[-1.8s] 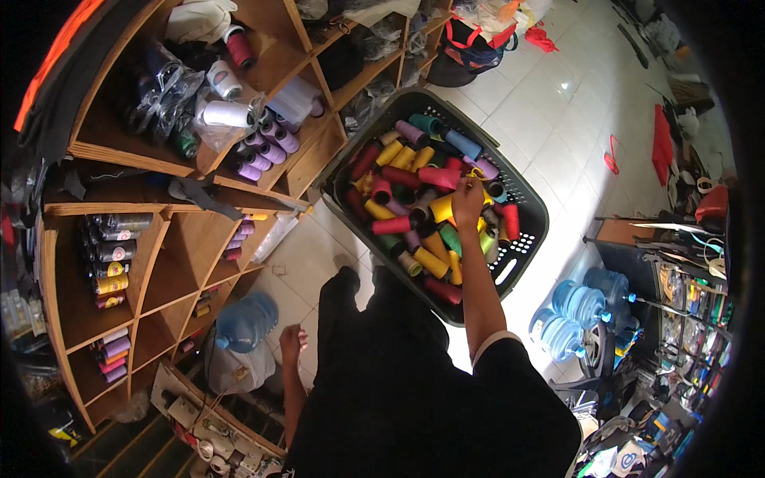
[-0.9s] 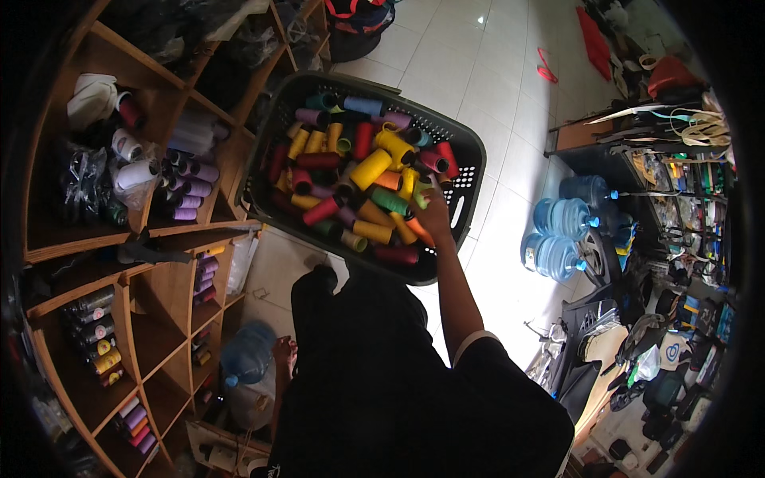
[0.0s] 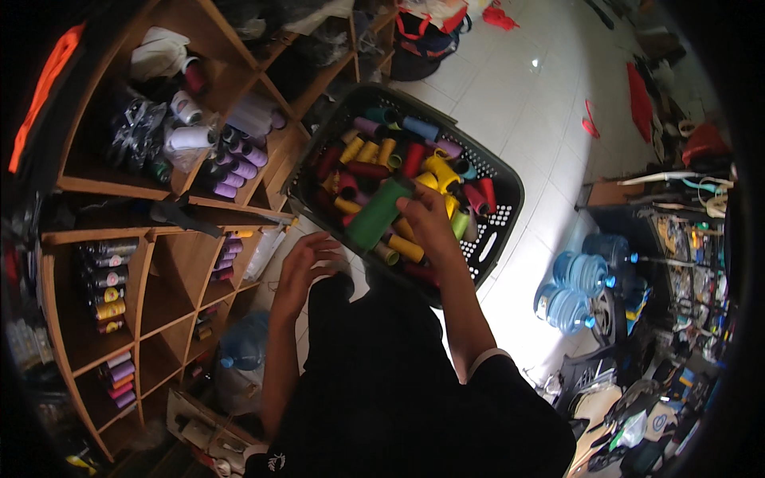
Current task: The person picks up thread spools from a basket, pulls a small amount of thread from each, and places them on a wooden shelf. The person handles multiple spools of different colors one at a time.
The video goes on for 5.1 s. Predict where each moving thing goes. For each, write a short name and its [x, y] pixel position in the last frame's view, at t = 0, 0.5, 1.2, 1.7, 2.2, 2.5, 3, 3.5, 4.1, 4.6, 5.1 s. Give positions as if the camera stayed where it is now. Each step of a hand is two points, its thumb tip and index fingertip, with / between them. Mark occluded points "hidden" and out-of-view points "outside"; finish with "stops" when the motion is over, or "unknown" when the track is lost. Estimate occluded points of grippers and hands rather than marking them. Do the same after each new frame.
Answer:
green thread spool with black core: [378, 215] [332, 202] [321, 205] [306, 209] [302, 208] [294, 206] [314, 213] [319, 233] [311, 235] [297, 217] [312, 232]
left hand: [317, 251]/[324, 240] [330, 261]/[319, 224] [324, 264]/[308, 232] [307, 265]/[297, 237] [310, 266]/[286, 235] [304, 265]/[280, 234] [316, 260]/[284, 233] [307, 275]/[298, 257] [299, 277]/[288, 265] [314, 260]/[273, 262] [322, 296]/[292, 228]
right hand: [397, 203]/[393, 180] [360, 232]/[354, 215] [351, 231]/[348, 217] [367, 223]/[373, 215] [363, 234]/[354, 214] [346, 238]/[348, 228] [333, 248]/[331, 238] [327, 251]/[322, 238] [357, 217]/[350, 204] [340, 221]/[345, 198] [331, 210]/[329, 200]

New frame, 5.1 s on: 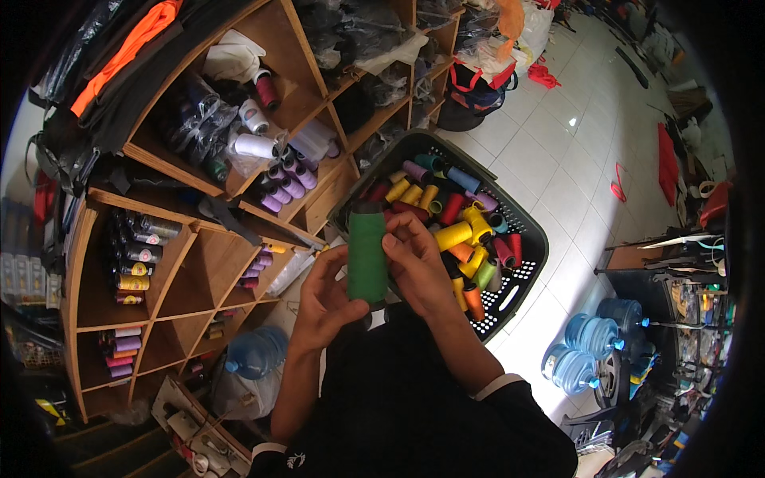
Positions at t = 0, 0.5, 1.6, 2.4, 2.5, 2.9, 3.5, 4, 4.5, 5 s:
green thread spool with black core: [367, 255] [314, 240] [300, 241] [201, 370] [195, 386] [188, 440] [147, 431] [115, 408] [101, 367] [96, 347]
left hand: [369, 310]/[350, 248] [361, 285]/[314, 239] [335, 284]/[300, 242] [235, 382]/[204, 363] [227, 396]/[200, 380] [203, 440]/[191, 434] [157, 431]/[150, 431] [124, 405]/[120, 407] [109, 366]/[108, 362] [103, 353]/[103, 348]
right hand: [389, 238]/[387, 230] [371, 276]/[376, 263] [409, 236]/[415, 214] [224, 379]/[199, 354] [218, 393]/[193, 372] [203, 442]/[182, 430] [157, 438]/[142, 426] [126, 422]/[117, 399] [102, 386]/[101, 359] [98, 360]/[94, 341]

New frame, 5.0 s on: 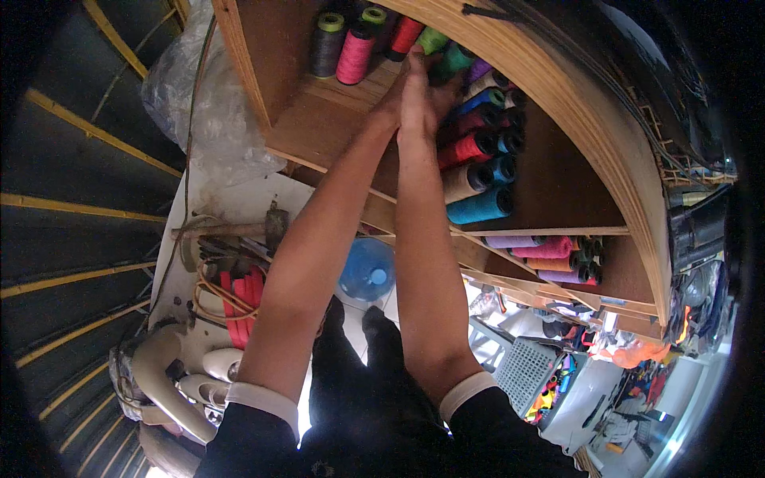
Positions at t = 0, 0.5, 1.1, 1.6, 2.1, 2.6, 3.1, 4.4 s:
left hand: [432, 81]/[427, 71] [438, 77]/[436, 69] [420, 81]/[422, 73] [372, 223]/[377, 240] [424, 361]/[418, 358] [422, 335]/[414, 331] [492, 344]/[487, 341] [550, 376]/[548, 371]
right hand: [408, 54]/[453, 55] [421, 50]/[453, 66] [424, 70]/[417, 67] [413, 317]/[413, 296] [452, 386]/[453, 382] [473, 427]/[472, 425] [516, 421]/[515, 419] [567, 398]/[568, 395]

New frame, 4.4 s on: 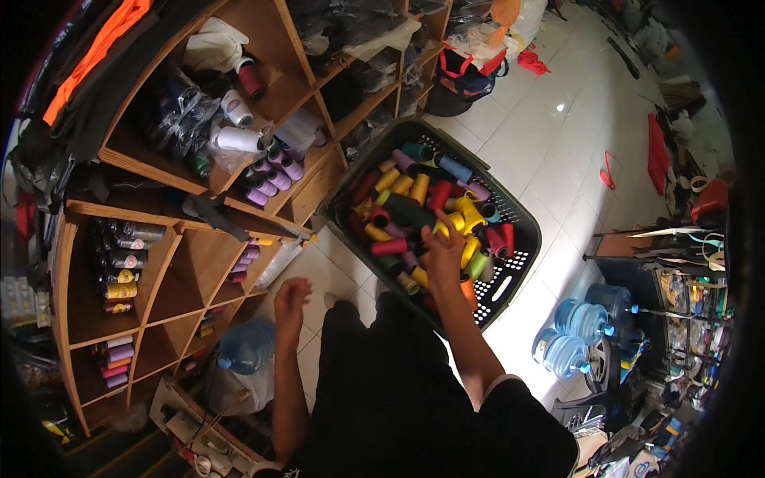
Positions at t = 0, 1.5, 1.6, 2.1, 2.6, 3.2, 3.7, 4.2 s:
dark green thread spool with lime core: [410, 213] [314, 258] [308, 258] [315, 271] [327, 282] [309, 270] [297, 271] [280, 282]
left hand: [307, 289]/[307, 283] [312, 279]/[327, 233] [291, 281]/[319, 232] [305, 291]/[312, 238] [313, 299]/[336, 257] [348, 294]/[297, 250] [339, 298]/[292, 255] [305, 311]/[281, 263]
right hand: [424, 230]/[433, 213] [384, 258]/[390, 253] [375, 267]/[382, 257] [336, 288]/[348, 279] [340, 297]/[350, 260] [346, 289]/[347, 274] [355, 263]/[350, 262] [355, 277]/[319, 260]

